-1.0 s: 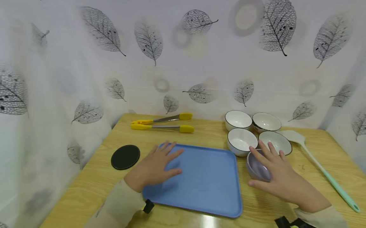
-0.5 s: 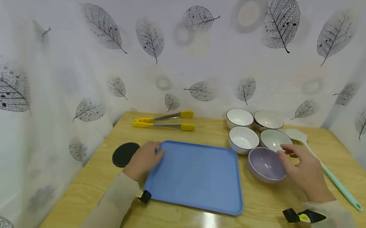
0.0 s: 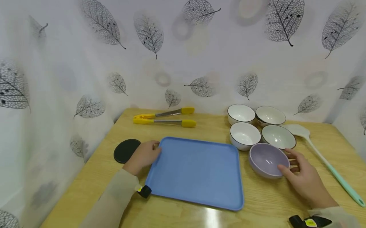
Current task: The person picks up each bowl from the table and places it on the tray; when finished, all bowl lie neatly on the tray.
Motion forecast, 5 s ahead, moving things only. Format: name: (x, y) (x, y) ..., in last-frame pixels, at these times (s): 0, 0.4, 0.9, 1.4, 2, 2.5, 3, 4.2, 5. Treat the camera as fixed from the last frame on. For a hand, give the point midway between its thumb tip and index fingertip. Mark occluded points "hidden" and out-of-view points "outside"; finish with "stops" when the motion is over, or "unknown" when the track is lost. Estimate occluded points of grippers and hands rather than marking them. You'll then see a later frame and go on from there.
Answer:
purple bowl: (269, 161) (269, 161) (270, 161) (269, 161) (268, 162) (261, 162) (244, 156) (193, 135) (177, 136)
right hand: (281, 158) (277, 161) (275, 162) (275, 161) (273, 162) (267, 163) (249, 159) (195, 136) (178, 136)

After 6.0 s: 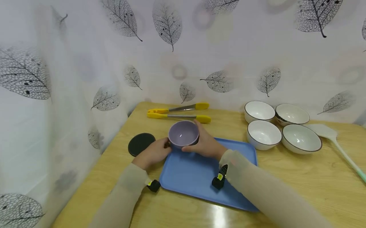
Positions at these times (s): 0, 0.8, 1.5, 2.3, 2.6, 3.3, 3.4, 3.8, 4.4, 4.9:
pale green bowl with brown rim: (301, 139) (301, 139) (301, 139) (301, 139) (302, 139) (302, 139) (303, 139) (310, 136) (306, 131) (275, 133)
right hand: (187, 133) (200, 133) (267, 130) (314, 137) (309, 139) (309, 139) (309, 140) (314, 137) (309, 132) (279, 135)

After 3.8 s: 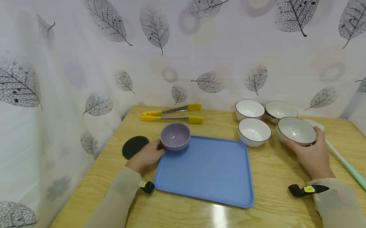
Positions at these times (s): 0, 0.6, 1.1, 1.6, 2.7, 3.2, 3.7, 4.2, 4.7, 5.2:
pale green bowl with brown rim: (296, 132) (292, 127) (262, 130) (222, 149) (178, 166) (172, 169) stops
right hand: (301, 132) (294, 127) (266, 131) (228, 149) (179, 164) (174, 166) (182, 155) (217, 144) (269, 124) (264, 130)

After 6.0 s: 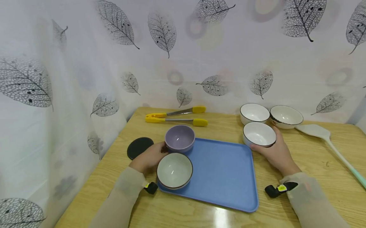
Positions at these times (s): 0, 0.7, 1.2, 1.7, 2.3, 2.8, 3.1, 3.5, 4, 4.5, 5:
white bowl with thin dark rim: (259, 136) (257, 133) (240, 137) (219, 141) (211, 143) stops
right hand: (264, 135) (261, 133) (243, 136) (223, 140) (214, 142) (214, 144) (214, 144) (217, 141) (246, 124) (295, 111) (292, 114)

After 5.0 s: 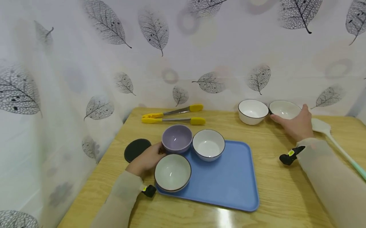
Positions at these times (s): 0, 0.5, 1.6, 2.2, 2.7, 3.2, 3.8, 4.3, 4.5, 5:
cream bowl with dark patterned outside: (285, 111) (284, 111) (295, 110) (284, 119) (262, 138) (236, 165) (215, 180) (213, 178) stops
right hand: (291, 109) (288, 110) (300, 109) (292, 118) (268, 139) (241, 165) (219, 179) (216, 178) stops

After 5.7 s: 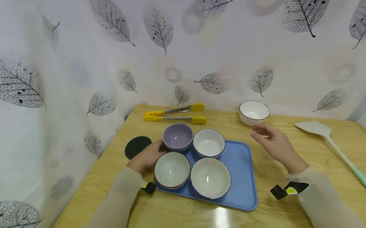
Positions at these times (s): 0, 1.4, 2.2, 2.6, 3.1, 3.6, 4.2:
white bowl with thin dark rim: (254, 113) (253, 112) (255, 115) (254, 126) (249, 146) (245, 157) (244, 158)
right hand: (252, 129) (255, 111) (257, 114) (258, 126) (256, 146) (251, 158) (249, 160)

